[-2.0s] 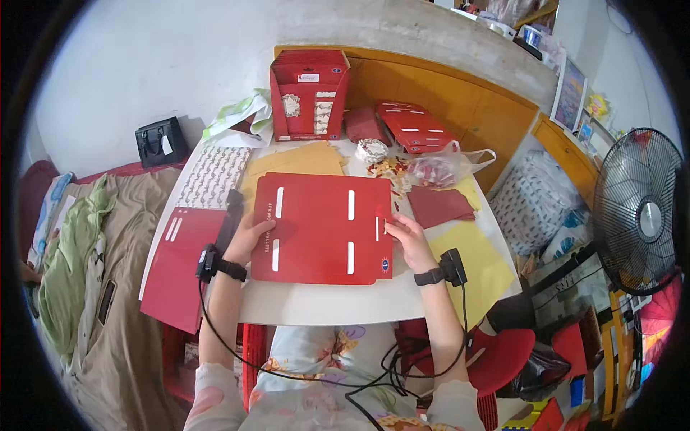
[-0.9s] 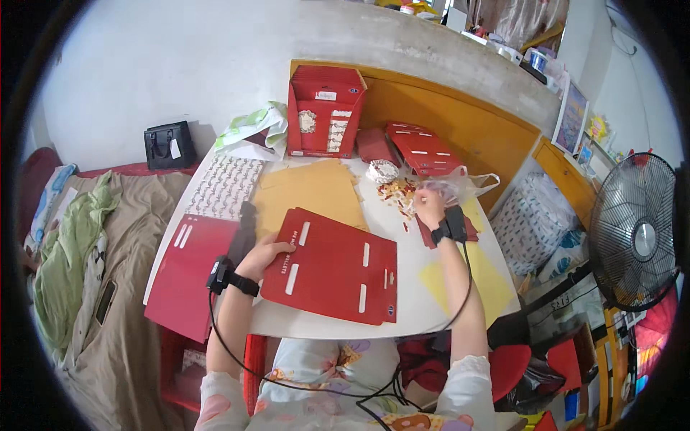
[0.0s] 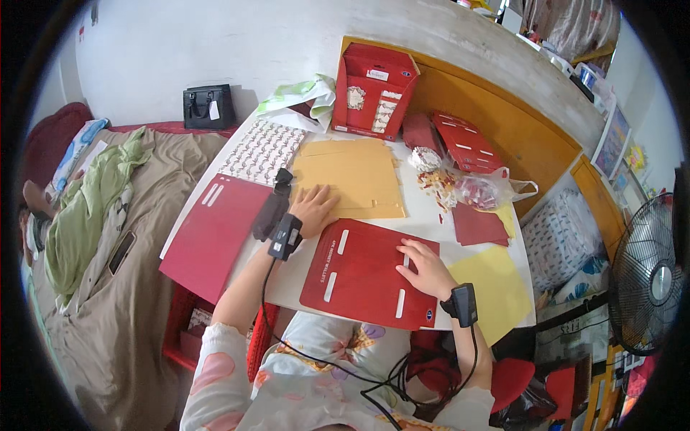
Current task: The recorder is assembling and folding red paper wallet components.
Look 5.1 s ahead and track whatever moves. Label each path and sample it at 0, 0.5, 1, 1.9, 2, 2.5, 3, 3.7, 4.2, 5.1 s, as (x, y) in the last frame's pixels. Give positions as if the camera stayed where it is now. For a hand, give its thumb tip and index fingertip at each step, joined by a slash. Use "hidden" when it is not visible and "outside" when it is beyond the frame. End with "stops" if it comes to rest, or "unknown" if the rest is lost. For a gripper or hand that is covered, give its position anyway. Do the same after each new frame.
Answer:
stack of tan paper sheets: (348, 180) (348, 175) (349, 175) (345, 158) (345, 160) (348, 167) stops
left hand: (335, 217)/(337, 195) (335, 210)/(332, 186) (325, 202)/(313, 181) (322, 178)/(316, 157) (323, 181)/(315, 163) (330, 192)/(323, 177) (332, 190)/(322, 174) (369, 228)/(370, 212) (382, 271)/(377, 228) (379, 277)/(383, 241)

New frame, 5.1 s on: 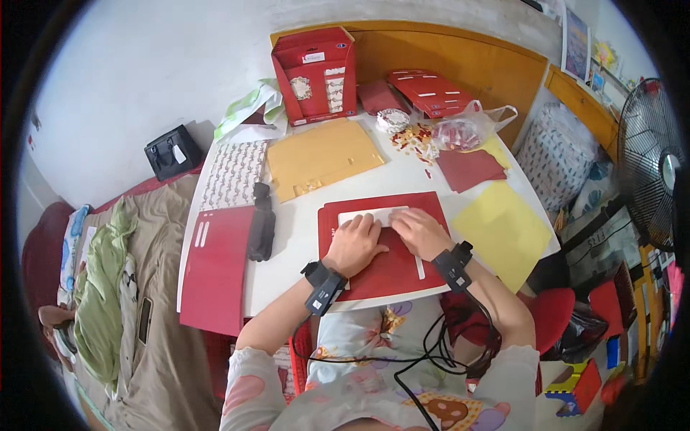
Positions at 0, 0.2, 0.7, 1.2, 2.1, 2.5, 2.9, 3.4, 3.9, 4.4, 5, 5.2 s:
red die-cut wallet packaging card: (383, 246) (382, 245) (382, 244) (383, 245) (383, 246) (382, 247) (385, 248) (382, 248) (383, 265) (369, 259) (380, 245) (379, 245)
left hand: (386, 253)/(378, 217) (378, 252)/(375, 227) (381, 251)/(369, 216) (383, 250)/(372, 220) (369, 257)/(357, 232) (367, 254)/(343, 223) (383, 260)/(373, 225) (386, 275)/(375, 243) (364, 244)/(354, 207) (385, 278)/(366, 269) (389, 265)/(374, 229) (388, 268)/(374, 212)
right hand: (405, 229)/(396, 220) (405, 240)/(394, 228) (386, 226)/(385, 218) (388, 231)/(385, 221) (394, 254)/(391, 224) (398, 246)/(403, 222) (397, 237)/(389, 225) (401, 263)/(393, 242) (393, 231)/(390, 214) (400, 259)/(391, 241) (419, 229)/(412, 216) (415, 207)/(412, 195)

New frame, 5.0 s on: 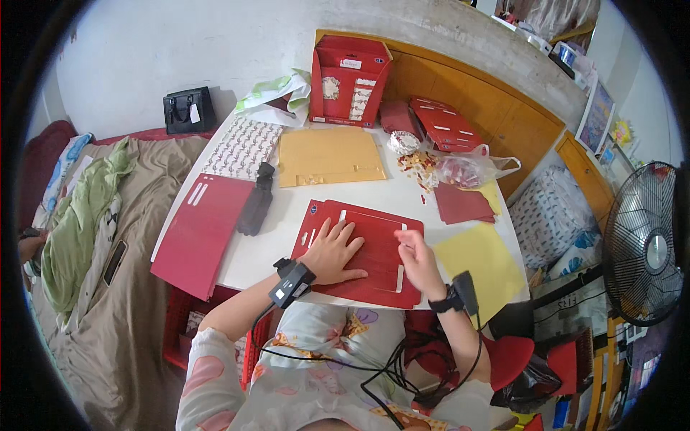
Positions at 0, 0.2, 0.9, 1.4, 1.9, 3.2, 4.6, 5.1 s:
left hand: (365, 273)/(360, 236) (363, 276)/(364, 221) (363, 280)/(366, 224) (365, 276)/(369, 229) (364, 277)/(363, 226) (359, 272)/(345, 230) (355, 274)/(358, 242) (363, 274)/(363, 231)
right hand: (402, 246)/(398, 233) (403, 226)/(403, 215) (395, 237)/(394, 225) (386, 240)/(383, 226) (377, 239)/(378, 229) (378, 249)/(383, 230) (381, 261)/(374, 243) (377, 231)/(383, 214)

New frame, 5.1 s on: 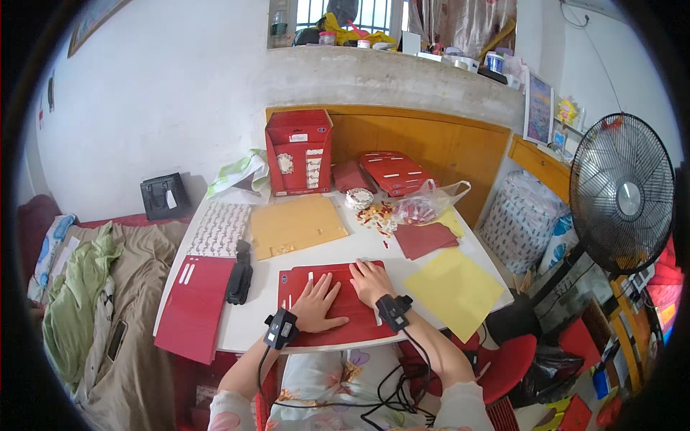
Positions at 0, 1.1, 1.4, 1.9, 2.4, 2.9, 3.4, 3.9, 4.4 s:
red die-cut wallet packaging card: (336, 303) (339, 292) (337, 290) (332, 295) (334, 294) (333, 288) (326, 293) stops
left hand: (345, 320)/(337, 283) (339, 314)/(337, 294) (355, 351)/(362, 324) (351, 330)/(345, 311) (336, 332)/(327, 316) (348, 328)/(349, 308) (355, 325)/(360, 304) (351, 331)/(355, 311) (331, 339)/(339, 315)
right hand: (350, 281)/(352, 264) (386, 287)/(385, 282) (389, 284)/(387, 280) (374, 322)/(368, 305) (374, 324)/(374, 303) (371, 324)/(372, 306) (377, 320)/(380, 306) (372, 323)/(366, 315) (375, 326)/(366, 315)

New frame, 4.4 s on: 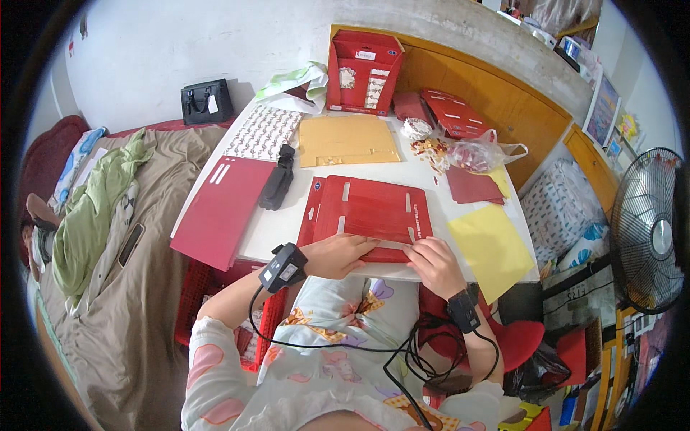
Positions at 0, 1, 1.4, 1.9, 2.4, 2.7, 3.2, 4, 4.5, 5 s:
red die-cut wallet packaging card: (368, 218) (373, 217) (374, 216) (378, 218) (376, 219) (375, 217) (379, 217) (376, 226) (371, 232) (367, 219)
left hand: (363, 267)/(378, 242) (355, 262)/(369, 245) (355, 261)/(364, 248) (355, 262)/(360, 251) (343, 261)/(352, 245) (336, 253)/(341, 239) (329, 245)/(332, 233) (351, 263)/(341, 234) (326, 210)/(327, 193) (373, 279)/(385, 259)
right hand: (412, 263)/(407, 248) (423, 260)/(419, 253) (415, 261)/(410, 250) (401, 266)/(394, 254) (424, 268)/(417, 257) (421, 266)/(424, 256) (428, 270)/(427, 262) (428, 235)/(442, 221) (398, 290)/(392, 275) (420, 266)/(432, 243)

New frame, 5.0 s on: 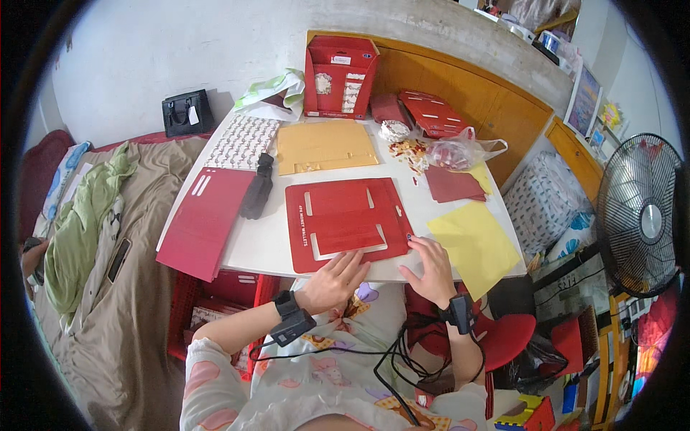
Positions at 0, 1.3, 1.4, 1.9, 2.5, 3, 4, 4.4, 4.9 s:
red die-cut wallet packaging card: (346, 223) (338, 222) (338, 223) (340, 223) (337, 220) (339, 218) (347, 210) (356, 215) (372, 208)
left hand: (356, 283)/(366, 262) (343, 253)/(357, 243) (343, 255)/(357, 244) (356, 255)/(369, 240) (356, 247)/(364, 230) (358, 242)/(354, 236) (372, 240)/(369, 235) (355, 236)/(347, 225) (329, 221)/(326, 217)
right hand: (402, 267)/(413, 243) (395, 261)/(391, 257) (396, 262)/(391, 258) (394, 265)/(390, 254) (387, 260)/(380, 248) (383, 262)/(379, 250) (403, 244)/(398, 232) (417, 239)/(412, 231) (429, 240)/(446, 225)

